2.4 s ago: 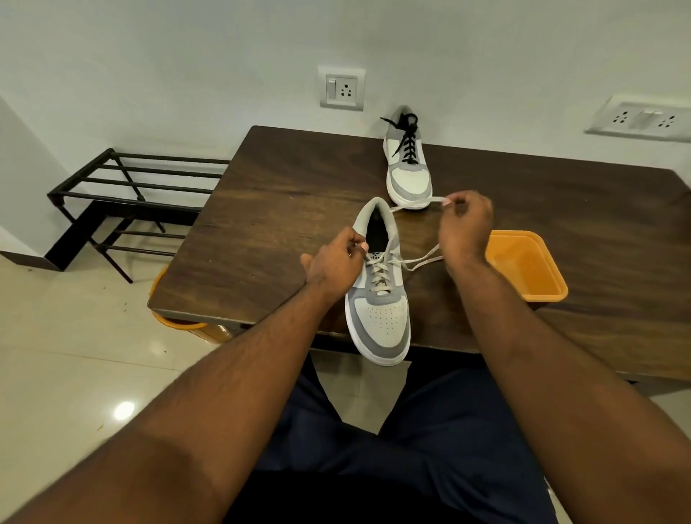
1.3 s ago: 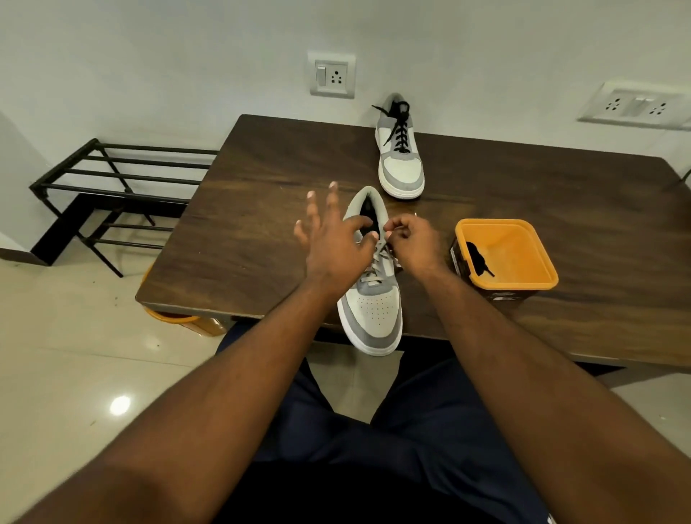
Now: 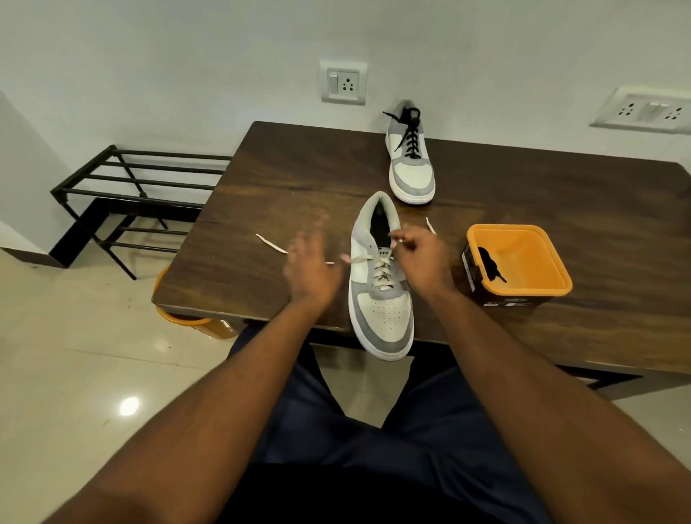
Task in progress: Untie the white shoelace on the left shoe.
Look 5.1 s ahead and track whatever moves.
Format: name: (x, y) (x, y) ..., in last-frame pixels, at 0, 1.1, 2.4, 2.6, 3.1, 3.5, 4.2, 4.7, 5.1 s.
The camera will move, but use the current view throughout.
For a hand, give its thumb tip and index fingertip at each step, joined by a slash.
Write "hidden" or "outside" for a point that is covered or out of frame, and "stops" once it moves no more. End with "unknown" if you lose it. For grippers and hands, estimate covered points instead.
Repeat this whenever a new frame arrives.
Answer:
white shoelace: (381, 265) (383, 272) (386, 271) (389, 267) (420, 268) (401, 270) (388, 267) (382, 267) (393, 273)
left hand: (346, 254)/(319, 212) (394, 297)/(369, 234) (393, 298)/(370, 236) (394, 298)/(371, 236) (394, 299)/(371, 238) (385, 272)/(376, 233) (354, 270)/(351, 265) (335, 248)/(333, 241) (380, 252)/(385, 252)
right hand: (395, 243)/(388, 235) (391, 263)/(394, 259) (391, 264)/(399, 255) (409, 252)/(411, 252) (487, 232)/(489, 234) (394, 280)/(401, 242) (380, 307)/(389, 246) stops

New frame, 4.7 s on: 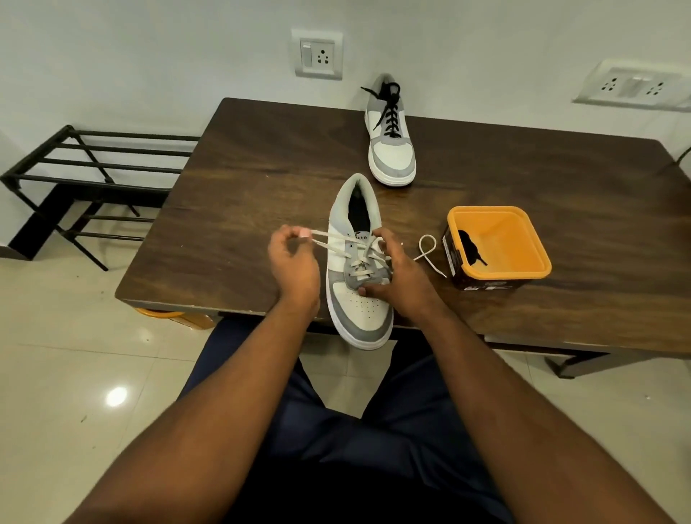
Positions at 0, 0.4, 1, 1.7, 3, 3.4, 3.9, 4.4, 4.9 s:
white shoelace: (358, 254) (371, 260) (366, 260) (350, 263) (369, 258) (364, 258) (355, 265) (363, 262) (367, 262)
left hand: (309, 235)/(306, 228) (357, 238)/(362, 239) (361, 263)/(355, 223) (367, 292)/(346, 246) (366, 292)/(346, 255) (367, 293)/(347, 256) (367, 293)/(347, 252) (357, 253)/(358, 254) (353, 259)/(352, 247)
right hand: (357, 296)/(368, 235) (354, 295)/(370, 234) (355, 290)/(370, 231) (356, 256)/(346, 252) (398, 231)/(404, 227) (394, 218)/(394, 219) (360, 247)/(358, 247) (367, 255)/(369, 215) (357, 290)/(362, 240)

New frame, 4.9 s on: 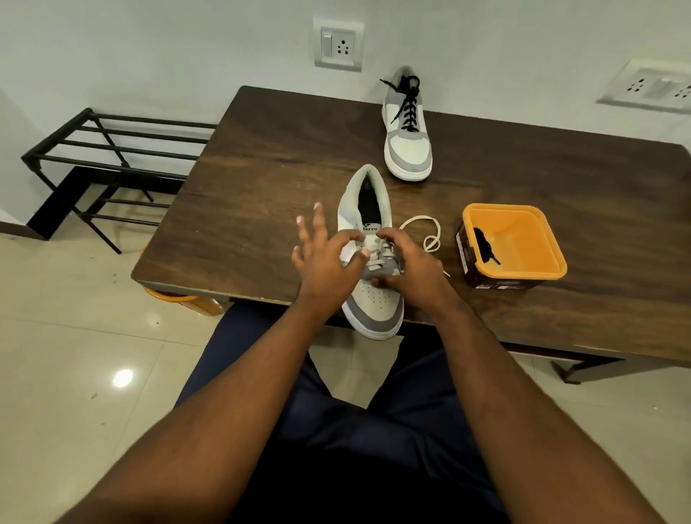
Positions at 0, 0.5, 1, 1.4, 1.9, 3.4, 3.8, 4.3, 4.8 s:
white shoelace: (380, 255) (369, 248) (354, 243) (373, 251) (364, 252) (361, 254) (368, 260) (368, 254) (374, 255)
white and grey sneaker: (370, 254) (370, 255) (369, 254) (369, 254) (360, 244) stops
left hand: (366, 251)/(366, 240) (332, 227)/(326, 222) (273, 222)/(274, 217) (358, 223)/(367, 222) (375, 278)/(368, 204) (382, 281)/(370, 212) stops
right hand: (368, 282)/(376, 232) (368, 283)/(383, 240) (368, 281)/(383, 241) (366, 282)/(382, 240) (362, 253)/(374, 211) (365, 241)/(381, 255) (374, 263)/(375, 271) (376, 247)/(382, 257) (387, 227)/(395, 253)

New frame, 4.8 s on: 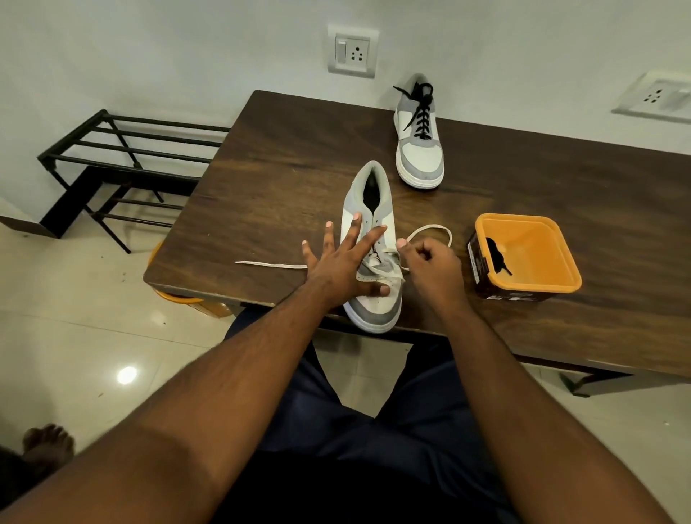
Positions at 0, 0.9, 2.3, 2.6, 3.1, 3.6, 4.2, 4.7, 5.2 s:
white shoelace: (387, 264) (387, 272) (399, 264) (390, 265) (417, 260) (420, 253) (350, 270) (366, 271) (359, 285)
left hand: (391, 288)/(383, 223) (390, 289)/(382, 225) (390, 289)/(381, 226) (390, 289)/(381, 227) (370, 280)/(353, 234) (363, 255)/(358, 268) (341, 258)/(329, 266) (355, 256)/(351, 261) (357, 300)/(339, 301)
right hand: (400, 236)/(408, 262) (393, 254)/(394, 252) (408, 254)/(416, 230) (400, 259)/(401, 255) (442, 228)/(457, 200) (361, 268)/(384, 229) (363, 271)/(385, 238) stops

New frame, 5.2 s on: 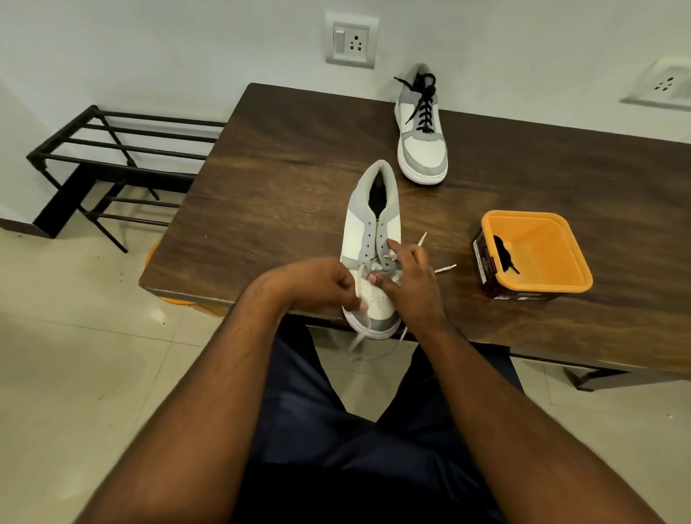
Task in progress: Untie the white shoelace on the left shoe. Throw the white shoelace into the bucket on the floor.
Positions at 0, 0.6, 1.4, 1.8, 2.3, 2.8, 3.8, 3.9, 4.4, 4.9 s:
white shoelace: (363, 290) (372, 276) (356, 294) (347, 307) (405, 277) (411, 262) (104, 171) (99, 181) (143, 236) hidden
left hand: (361, 305)/(342, 306) (373, 280)/(368, 280) (352, 300)/(348, 309) (345, 304)/(343, 314) (391, 279)/(393, 284) (405, 246)/(409, 256) (85, 157)/(80, 147) (83, 167)/(83, 162) (121, 211)/(123, 208) (153, 195)/(156, 186)
right hand: (368, 275)/(387, 241) (368, 273)/(386, 243) (366, 275)/(386, 244) (373, 268)/(391, 244) (424, 307)/(413, 300) (432, 252)/(430, 251) (125, 171)/(128, 171) (115, 174)/(116, 173) (152, 212)/(144, 202) (174, 187)/(170, 182)

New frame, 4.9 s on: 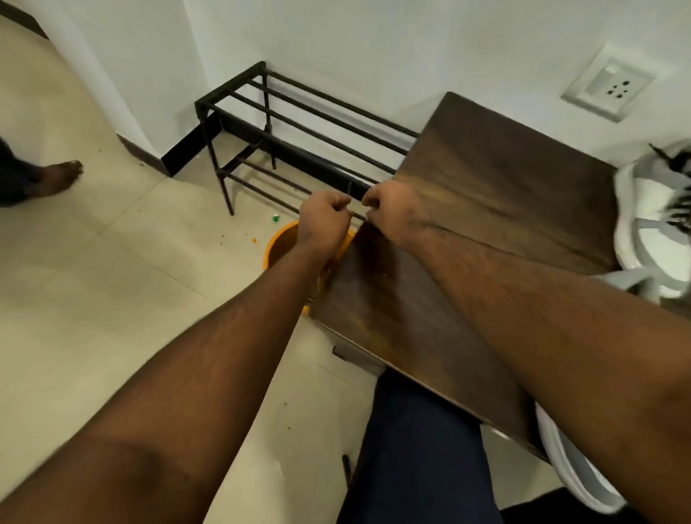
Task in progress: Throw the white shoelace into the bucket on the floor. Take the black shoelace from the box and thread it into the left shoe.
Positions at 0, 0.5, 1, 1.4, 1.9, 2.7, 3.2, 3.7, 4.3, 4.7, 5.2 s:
black shoelace: outside outside outside outside outside outside (690, 499) (679, 503) (674, 473) (611, 386) (681, 447)
left hand: (346, 210)/(347, 197) outside outside outside outside (659, 394)/(687, 408) (605, 372)/(585, 307) (646, 389)/(674, 421) outside (456, 288)/(452, 291) (663, 443)/(657, 462)
right hand: (370, 207)/(363, 197) outside outside outside outside outside outside outside outside outside outside

